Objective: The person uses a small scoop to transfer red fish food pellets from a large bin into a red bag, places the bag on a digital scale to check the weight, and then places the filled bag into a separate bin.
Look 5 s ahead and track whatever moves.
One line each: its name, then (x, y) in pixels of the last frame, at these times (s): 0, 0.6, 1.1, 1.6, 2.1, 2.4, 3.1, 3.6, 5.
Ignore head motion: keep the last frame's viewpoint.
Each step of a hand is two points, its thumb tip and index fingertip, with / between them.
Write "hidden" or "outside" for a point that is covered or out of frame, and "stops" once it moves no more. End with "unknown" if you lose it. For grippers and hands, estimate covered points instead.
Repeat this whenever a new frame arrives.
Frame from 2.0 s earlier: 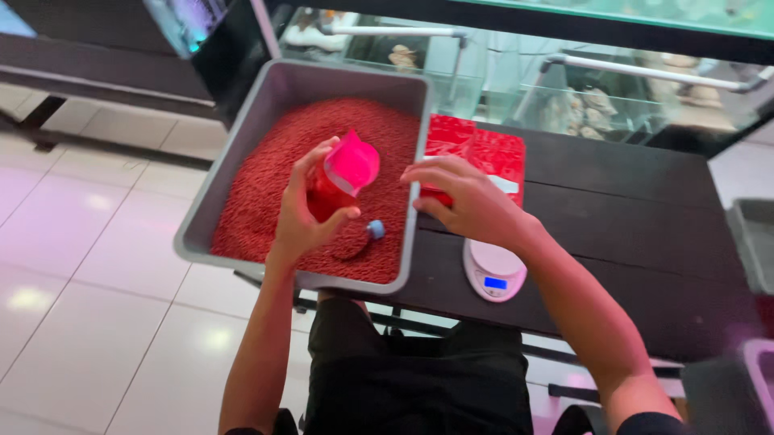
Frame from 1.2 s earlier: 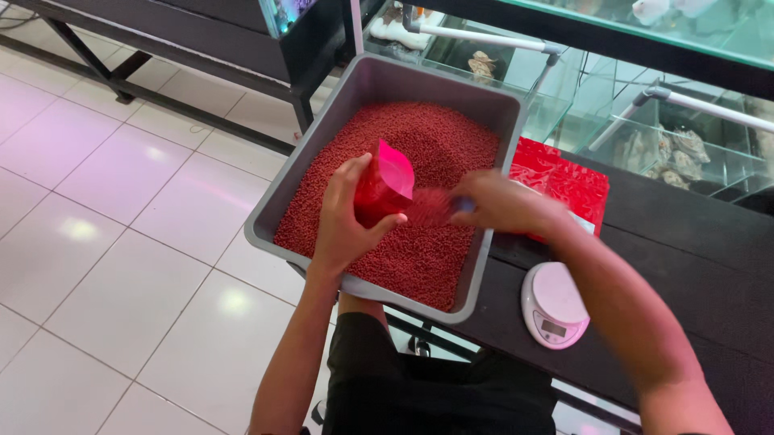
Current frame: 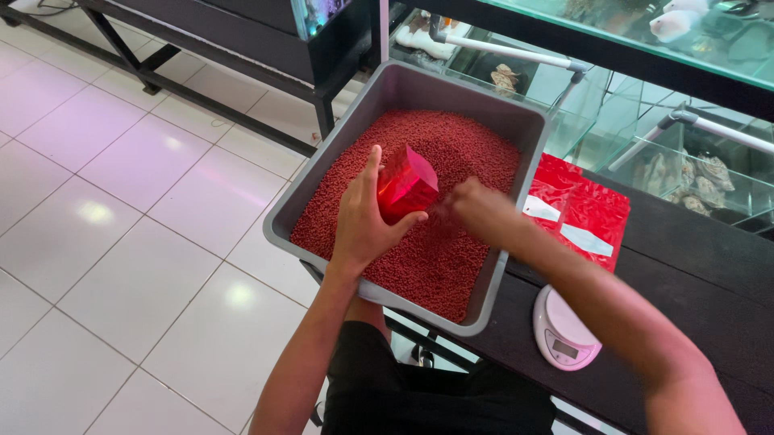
clear bottle scoop with blue cap: (445, 213) (481, 176) (469, 148) (433, 266) (491, 165) (460, 164) (435, 267) (469, 161) (453, 163)
left hand: (430, 214)/(376, 146) (432, 225)/(395, 162) (433, 226)/(400, 165) (431, 220)/(395, 162) (432, 226)/(402, 165) stops
right hand: (463, 216)/(457, 212) (493, 191)/(491, 164) (493, 167)/(480, 142) (439, 279)/(439, 263) (513, 188)/(511, 150) (490, 180)/(477, 148) (449, 282)/(446, 266) (492, 178)/(489, 141) (482, 180)/(468, 150)

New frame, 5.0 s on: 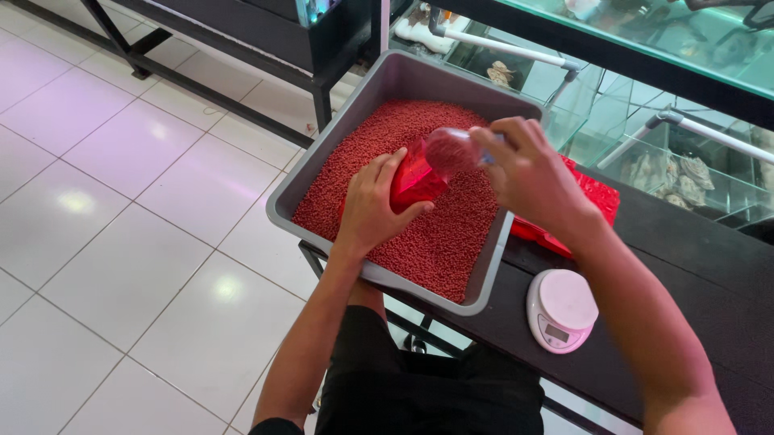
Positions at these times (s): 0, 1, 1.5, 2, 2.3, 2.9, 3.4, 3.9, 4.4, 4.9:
clear bottle scoop with blue cap: (458, 150) (476, 179) (463, 137) (429, 253) (460, 204) (459, 139) (431, 238) (480, 154) (464, 129) (430, 245)
right hand: (484, 169)/(472, 139) (491, 191)/(488, 170) (493, 154)/(477, 128) (443, 266)/(434, 249) (475, 216)/(469, 192) (487, 156)/(474, 132) (439, 240)/(436, 230) (496, 174)/(491, 147) (488, 148)/(478, 117) (440, 257)/(440, 245)

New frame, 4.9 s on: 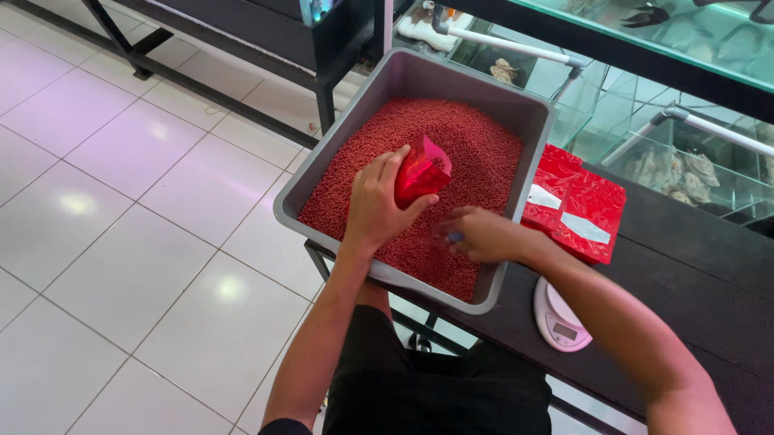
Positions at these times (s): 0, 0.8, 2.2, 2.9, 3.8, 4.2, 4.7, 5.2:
open red stand-up pouch: (420, 174) (422, 176) (420, 179) (420, 177) (419, 178) (389, 168) (416, 180) (421, 181)
clear bottle scoop with blue cap: (437, 245) (462, 138) (461, 144) (444, 234) (475, 128) (438, 235) (482, 182) (473, 130)
left hand: (439, 201)/(409, 149) (439, 203)/(410, 149) (440, 204)/(410, 150) (439, 202)/(410, 150) (439, 203)/(408, 150) (415, 180)/(375, 135) (440, 200)/(407, 146) (441, 203)/(413, 149)
right hand: (447, 257)/(447, 245) (495, 154)/(482, 131) (492, 162)/(478, 133) (455, 245)/(456, 234) (496, 145)/(489, 114) (453, 244)/(452, 241) (499, 193)/(493, 171) (497, 155)/(488, 119)

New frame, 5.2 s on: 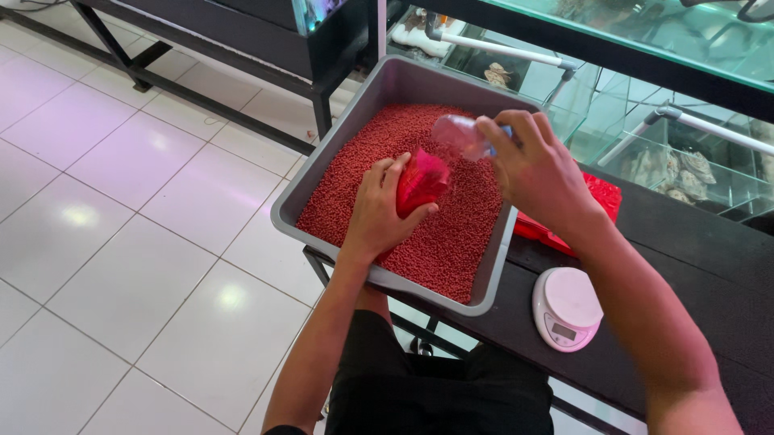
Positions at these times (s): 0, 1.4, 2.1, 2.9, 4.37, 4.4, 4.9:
open red stand-up pouch: (417, 187) (416, 186) (400, 206) (416, 189) (450, 169) (457, 172) (644, 274)
clear bottle scoop with blue cap: (467, 135) (452, 147) (436, 202) (422, 250) stops
left hand: (438, 208)/(409, 156) (436, 207)/(405, 152) (410, 207)/(393, 154) (412, 196)/(409, 174) (424, 191)/(428, 173) (432, 192)/(435, 174) (607, 268)/(625, 248)
right hand: (491, 160)/(480, 125) (477, 166)/(465, 137) (408, 258)/(402, 205) (415, 230)/(427, 187) (441, 214)/(458, 185) (447, 216)/(466, 187) (613, 296)/(646, 270)

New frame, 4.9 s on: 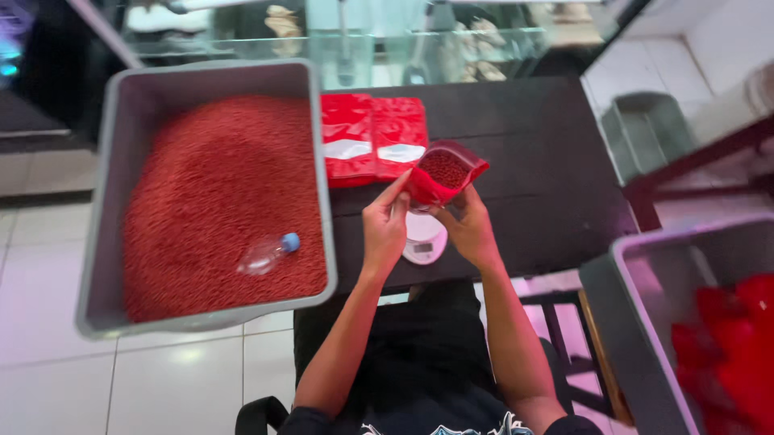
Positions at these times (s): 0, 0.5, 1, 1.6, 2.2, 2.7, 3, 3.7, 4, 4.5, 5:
open red stand-up pouch: (441, 179) (503, 224) (506, 229) (511, 223) (511, 226) (451, 196) (423, 200) (424, 206) (424, 206) (427, 201) (395, 191)
left hand: (407, 194)/(412, 171) (473, 225)/(486, 211) (476, 235)/(486, 229) (487, 224)/(494, 215) (482, 228)/(489, 223) (422, 203)/(427, 201) (397, 211)/(400, 208) (367, 220)/(372, 212) (375, 222)/(381, 216) (405, 214)/(405, 192) (382, 204)/(382, 192)
right hand: (428, 209)/(442, 174) (488, 244)/(510, 220) (503, 244)/(504, 239) (520, 236)/(524, 226) (517, 242)/(513, 238) (470, 213)/(466, 209) (443, 212)/(440, 208) (466, 222)/(464, 212) (463, 223)/(459, 215) (451, 220)/(450, 211) (422, 242)/(442, 198)

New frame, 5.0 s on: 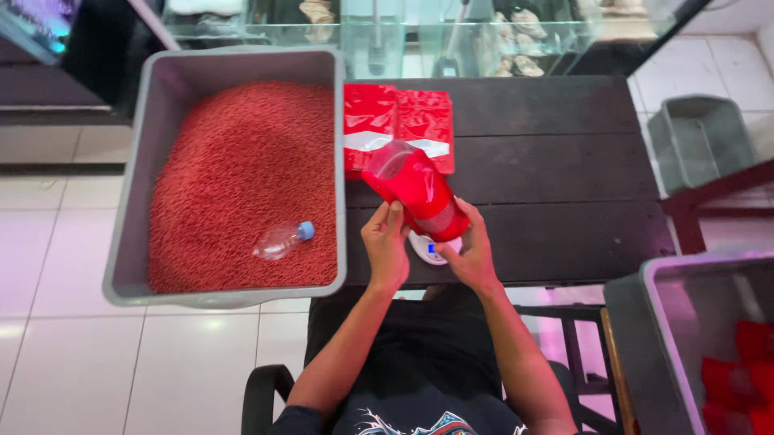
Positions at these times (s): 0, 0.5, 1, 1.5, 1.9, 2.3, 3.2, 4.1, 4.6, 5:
open red stand-up pouch: (414, 190) (361, 198) (348, 205) (346, 207) (354, 199) (398, 188) (455, 196) (448, 199) (451, 197) (419, 179)
left hand: (399, 203)/(400, 191) (343, 211)/(336, 192) (330, 223)/(329, 201) (328, 222)/(330, 202) (334, 220)/(330, 202) (361, 201)/(364, 176) (429, 202)/(436, 184) (394, 211)/(398, 196) (427, 204)/(430, 186) (398, 191)/(403, 176)
right hand: (436, 246)/(462, 201) (384, 232)/(405, 180) (370, 232)/(385, 174) (370, 231)/(381, 175) (382, 227)/(406, 170) (384, 239)/(404, 192) (447, 227)/(456, 207) (485, 223)/(493, 201) (465, 211)/(467, 207) (443, 225)/(466, 188)

